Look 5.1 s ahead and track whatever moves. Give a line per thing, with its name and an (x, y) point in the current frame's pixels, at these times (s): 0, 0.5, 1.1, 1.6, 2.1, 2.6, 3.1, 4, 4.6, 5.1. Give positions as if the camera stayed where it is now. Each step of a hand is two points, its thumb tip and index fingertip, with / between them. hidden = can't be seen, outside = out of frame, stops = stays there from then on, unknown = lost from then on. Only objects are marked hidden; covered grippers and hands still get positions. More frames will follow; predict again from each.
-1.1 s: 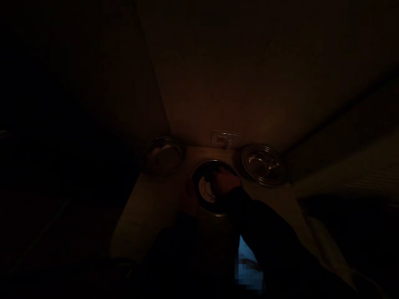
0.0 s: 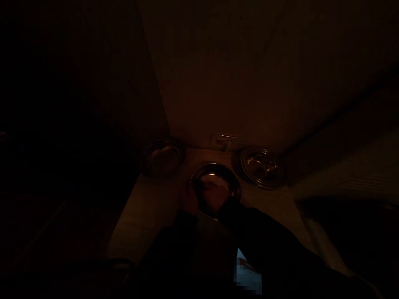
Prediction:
dark cleaning cloth: (201, 190) (202, 187) (209, 179) (203, 194) (202, 191) (208, 178) (205, 194) (202, 187) (204, 194) (218, 180)
right hand: (203, 195)/(197, 193) (203, 192)/(200, 192) (209, 179)/(207, 178) (204, 195)/(200, 193) (204, 197)/(198, 193) (207, 177)/(205, 175) (203, 199)/(200, 197) (201, 190)/(194, 183) (199, 195)/(191, 187) (220, 179)/(214, 170)

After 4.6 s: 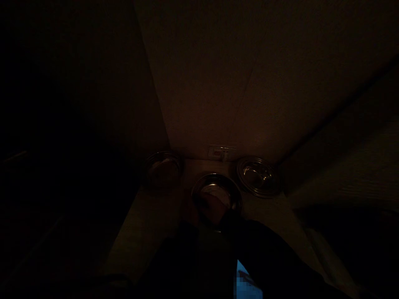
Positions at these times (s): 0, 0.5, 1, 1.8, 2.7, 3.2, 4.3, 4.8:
dark cleaning cloth: (203, 204) (216, 191) (213, 196) (213, 203) (213, 198) (215, 202) (213, 199) (210, 201)
left hand: (187, 192)/(191, 189) (191, 190)/(197, 191) (197, 190)/(200, 189) (197, 191)/(199, 184) stops
right hand: (198, 206)/(190, 198) (218, 189)/(212, 180) (215, 197)/(212, 190) (212, 208)/(202, 201) (216, 200)/(206, 193) (217, 203)/(207, 198) (217, 199)/(206, 193) (213, 200)/(203, 194)

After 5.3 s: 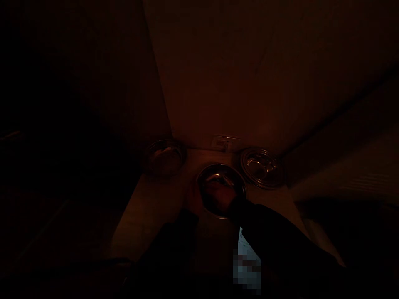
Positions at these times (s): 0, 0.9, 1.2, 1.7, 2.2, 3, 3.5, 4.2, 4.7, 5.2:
dark cleaning cloth: (211, 196) (214, 187) (211, 199) (211, 195) (214, 185) (210, 192) (212, 186) (213, 187) stops
right hand: (212, 196)/(201, 190) (216, 190)/(208, 183) (214, 201)/(205, 196) (215, 198)/(207, 193) (217, 187)/(208, 181) (211, 193)/(205, 187) (212, 186)/(208, 180) (215, 190)/(209, 184) (212, 187)/(206, 182) (211, 190)/(206, 186)

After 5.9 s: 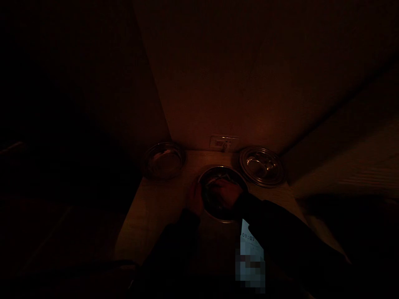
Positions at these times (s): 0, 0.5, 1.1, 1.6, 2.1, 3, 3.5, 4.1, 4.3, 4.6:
dark cleaning cloth: (214, 194) (217, 185) (215, 187) (213, 198) (212, 196) (211, 194) (211, 201) (209, 194) (212, 201) (214, 184)
right hand: (217, 196)/(209, 192) (218, 188)/(210, 184) (215, 189)/(208, 183) (216, 200)/(206, 197) unknown

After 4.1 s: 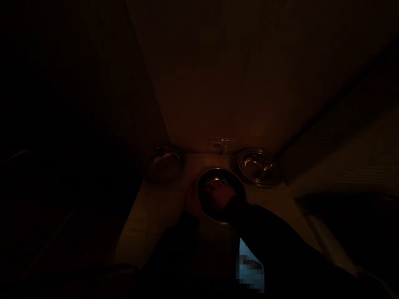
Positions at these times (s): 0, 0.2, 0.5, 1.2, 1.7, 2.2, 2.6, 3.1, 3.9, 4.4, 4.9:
dark cleaning cloth: (208, 195) (211, 203) (213, 186) (222, 196) (224, 196) (226, 192) (229, 193) (215, 195) (218, 188) (215, 185) (210, 196)
left hand: (196, 184)/(199, 179) (196, 184)/(199, 179) (197, 183)/(200, 178) (218, 187)/(216, 176) (213, 183)/(212, 180) (221, 186)/(217, 178) (202, 182)/(199, 180) (198, 180)/(201, 175) stops
right hand: (211, 197)/(204, 192) (211, 203)/(204, 200) (214, 185)/(209, 181) (223, 178)/(225, 179) (230, 181)/(231, 179) (229, 191)/(225, 175) (233, 185)/(228, 175) (216, 200)/(212, 192) (217, 193)/(212, 188) (218, 187)/(213, 185) (210, 201)/(207, 199)

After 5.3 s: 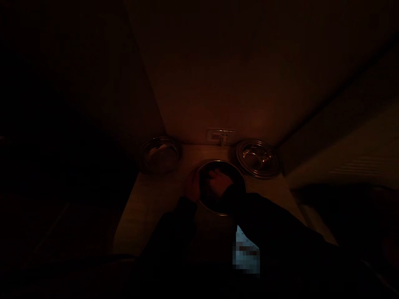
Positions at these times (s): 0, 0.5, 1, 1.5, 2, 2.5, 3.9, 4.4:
round stainless steel bowl: (221, 188) (221, 186) (220, 188) (221, 187) (220, 188) (222, 187) (214, 184) (213, 190)
dark cleaning cloth: (208, 182) (214, 176) (208, 188) (226, 186) (211, 198) (214, 176) (199, 183) (215, 183)
right hand: (207, 185)/(205, 184) (215, 180)/(212, 179) (211, 191)/(205, 189) (225, 185)/(224, 185) (210, 201)/(206, 197) (218, 176)/(214, 174) (198, 183)/(194, 177) (217, 178)/(212, 171)

